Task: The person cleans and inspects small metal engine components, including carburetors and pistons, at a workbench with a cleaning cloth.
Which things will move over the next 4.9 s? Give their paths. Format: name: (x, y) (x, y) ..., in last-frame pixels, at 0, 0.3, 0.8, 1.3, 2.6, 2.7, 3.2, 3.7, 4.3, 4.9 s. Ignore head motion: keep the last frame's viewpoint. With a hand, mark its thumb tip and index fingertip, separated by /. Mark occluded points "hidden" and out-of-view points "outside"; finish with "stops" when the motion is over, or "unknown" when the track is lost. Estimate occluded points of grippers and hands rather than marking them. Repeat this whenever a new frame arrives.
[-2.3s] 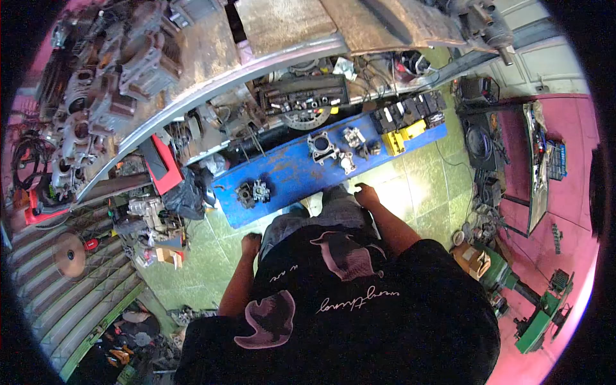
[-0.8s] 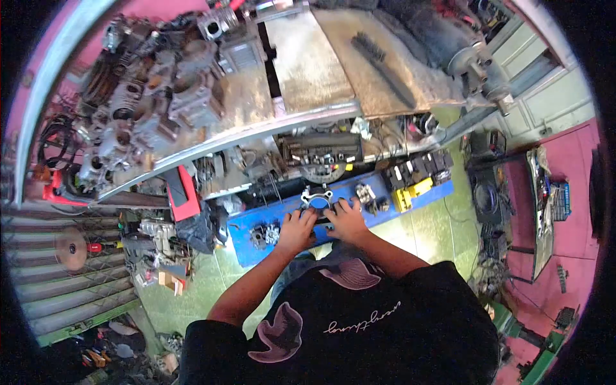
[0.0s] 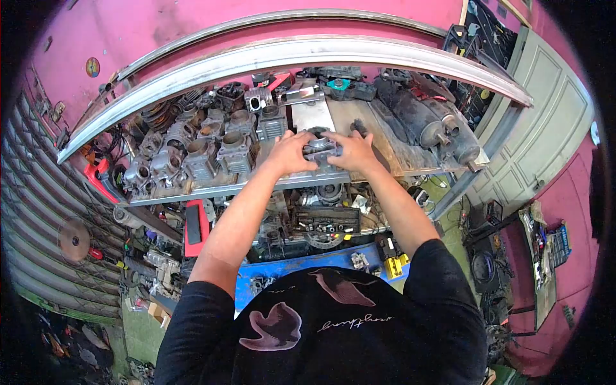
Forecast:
silver engine cylinder block: (319, 147) (318, 149) (318, 150) (309, 138) (305, 135) (305, 134) (306, 140) (313, 148) (302, 156) (295, 163)
dark wire brush: (370, 142) (367, 142) (373, 168) (348, 153) (315, 125) (310, 113) (311, 128) (351, 204) (346, 202) (313, 154)
left hand: (313, 170)/(312, 140) (321, 189)/(314, 152) (311, 171)/(306, 141) (308, 156)/(298, 127) (302, 154)/(296, 124) (301, 153)/(295, 124) (302, 157)/(297, 129) (305, 170)/(296, 139) (307, 201)/(295, 160) (289, 184)/(281, 155)
right hand: (331, 165)/(329, 138) (370, 166)/(380, 149) (379, 192)/(385, 174) (352, 181)/(360, 160) (319, 160)/(330, 137) (313, 145)/(324, 123) (318, 163)/(328, 136) (353, 236)/(364, 215) (350, 232)/(358, 211) (321, 187)/(325, 160)

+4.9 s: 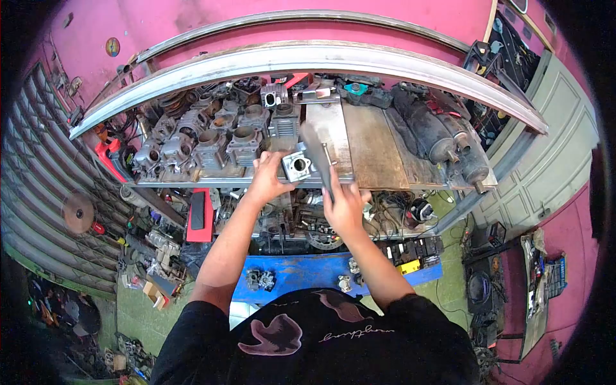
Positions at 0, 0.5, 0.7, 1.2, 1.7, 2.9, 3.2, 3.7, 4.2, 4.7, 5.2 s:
silver engine cylinder block: (302, 164) (302, 156) (299, 154) (302, 157) (314, 151) (311, 148) (319, 150) (321, 147) (327, 145) (321, 156) (324, 156)
dark wire brush: (319, 159) (326, 157) (320, 150) (336, 162) (339, 173) (337, 164) (347, 137) (353, 202) (360, 162) (337, 179) (361, 196)
left hand: (294, 184)/(289, 154) (293, 180)/(286, 151) (290, 178)/(283, 150) (287, 183)/(280, 155) (322, 164)/(302, 140) (313, 170)/(296, 139) (315, 173)/(299, 140) (331, 153)/(304, 125) (317, 169)/(317, 129) (303, 181)/(299, 141) (303, 181)/(302, 140)
right hand: (324, 191)/(331, 165) (328, 190)/(339, 163) (321, 183)/(332, 158) (335, 184)/(346, 165) (338, 196)/(349, 179) (344, 197)/(353, 168) (352, 166)/(358, 148) (359, 226)/(363, 209) (363, 195)/(372, 172) (348, 211)/(354, 184) (367, 224)/(373, 202)

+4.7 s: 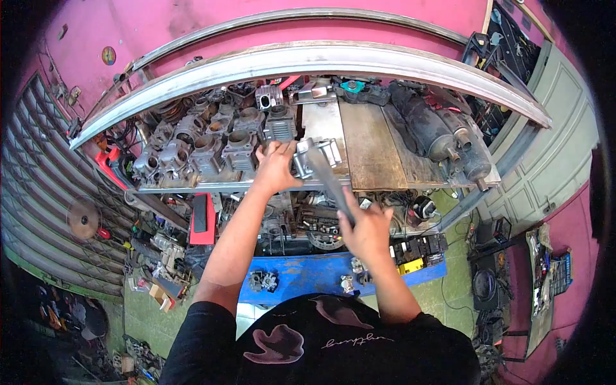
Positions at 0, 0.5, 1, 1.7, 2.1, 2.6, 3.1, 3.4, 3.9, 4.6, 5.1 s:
dark wire brush: (329, 183) (357, 198) (334, 163) (330, 153) (338, 155) (348, 158) (348, 155) (340, 146) (347, 148) (357, 156) (368, 166)
left hand: (298, 184)/(293, 144) (298, 184)/(295, 142) (308, 187)/(304, 160) (308, 184)/(304, 157) (317, 174)/(301, 144) (331, 172)/(296, 149) (302, 177)/(302, 140) (321, 170)/(299, 142) (301, 172)/(306, 146) (295, 163)/(305, 152) (305, 164)/(308, 147)
right hand: (342, 215)/(347, 187) (364, 226)/(370, 204) (344, 187)/(351, 167) (336, 173)/(347, 156) (343, 174)/(355, 161) (354, 178)/(363, 158) (356, 174)/(362, 155) (346, 167)/(352, 150) (354, 167)/(359, 153) (366, 174)/(366, 157) (375, 187)/(381, 169)

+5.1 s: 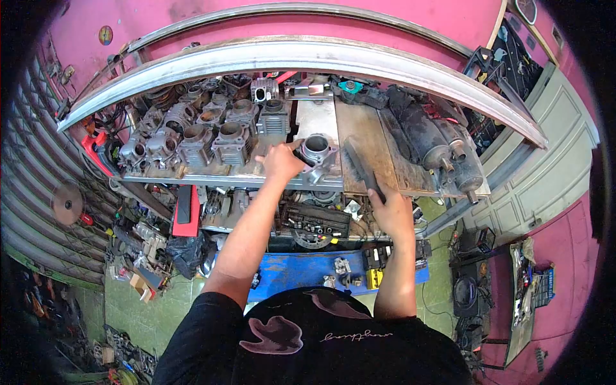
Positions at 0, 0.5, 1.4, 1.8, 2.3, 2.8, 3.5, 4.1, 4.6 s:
silver engine cylinder block: (314, 157) (320, 148) (317, 157) (321, 147) (323, 143) (323, 143) (327, 144) stops
dark wire brush: (364, 170) (300, 133) (364, 184) (364, 173) (371, 183) (342, 134) (350, 148) (331, 163) (351, 173)
left hand: (298, 162)/(302, 145) (299, 169)/(292, 166) (307, 165)/(292, 162) (319, 119)/(304, 116) (318, 140)/(308, 126) (315, 125)/(305, 128) (315, 130)/(307, 127) (315, 133)/(304, 125) (319, 134)/(306, 125)
right hand: (369, 193)/(376, 174) (298, 161)/(303, 160) (373, 209)/(381, 191) (371, 201)/(378, 185) (379, 209)/(386, 193) (337, 169)/(350, 145) (341, 176)/(355, 157) (324, 199)/(337, 176) (337, 201)/(354, 182)

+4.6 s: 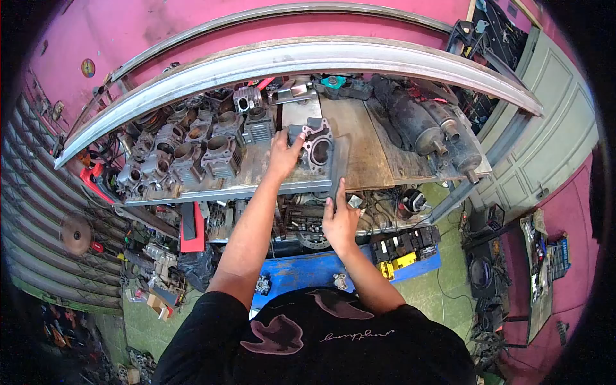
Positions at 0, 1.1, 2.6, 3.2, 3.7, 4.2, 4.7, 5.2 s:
silver engine cylinder block: (314, 145) (324, 149) (326, 154) (326, 152) (325, 154) (325, 154) (324, 152) (321, 150)
dark wire brush: (339, 170) (345, 192) (347, 195) (337, 178) (340, 183) (341, 186) (339, 188) (350, 192)
left hand: (302, 136)/(290, 128) (318, 151)/(300, 131) (320, 159)/(303, 135) (322, 159)/(303, 136) (322, 162)/(303, 137) (322, 163)/(303, 137) (320, 159)/(301, 136) (315, 156)/(297, 135)
right hand: (329, 201)/(343, 179) (349, 184)/(340, 184) (346, 188)/(341, 196) (351, 196)/(342, 181) (343, 192)/(339, 196) (344, 195)/(342, 192) (342, 183)/(338, 182) (376, 203)/(367, 200)

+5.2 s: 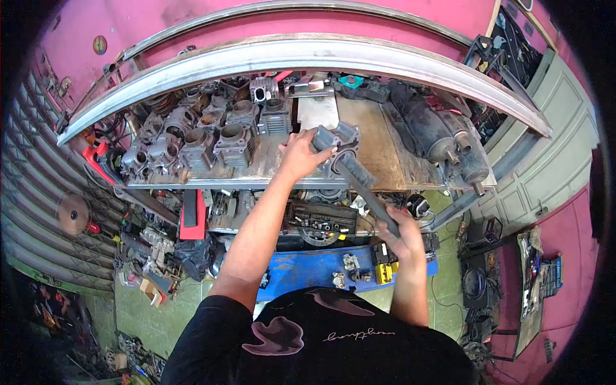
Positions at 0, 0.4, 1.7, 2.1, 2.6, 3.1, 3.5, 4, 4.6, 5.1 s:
silver engine cylinder block: (336, 148) (317, 145) (278, 151) (277, 142) (278, 136) (279, 136) (279, 136) hidden hidden hidden
dark wire brush: (366, 193) (374, 147) (363, 151) (363, 151) (363, 151) (363, 151) (363, 151) hidden hidden hidden
small silver carburetor: (265, 279) (265, 279) (265, 279) (265, 279) (265, 279) (265, 279) (265, 279) (265, 279) (269, 265) (270, 264)
left hand: (333, 153)/(316, 131) (305, 149)/(292, 155) (269, 174)/(254, 173) (261, 166)/(252, 155) (262, 158)/(254, 149) (283, 225)/(280, 208) (249, 298)/(244, 296) (245, 307)/(232, 290) (249, 289)/(239, 267) (250, 289)/(238, 269)
right hand: (390, 206)/(381, 201) (386, 175)/(382, 158) (280, 177)/(286, 150) (280, 165)/(285, 139) (281, 157)/(286, 130) (288, 228)/(280, 216) (351, 326)/(356, 321) (325, 324)/(330, 319) (256, 275)/(254, 265) (250, 275)/(246, 265)

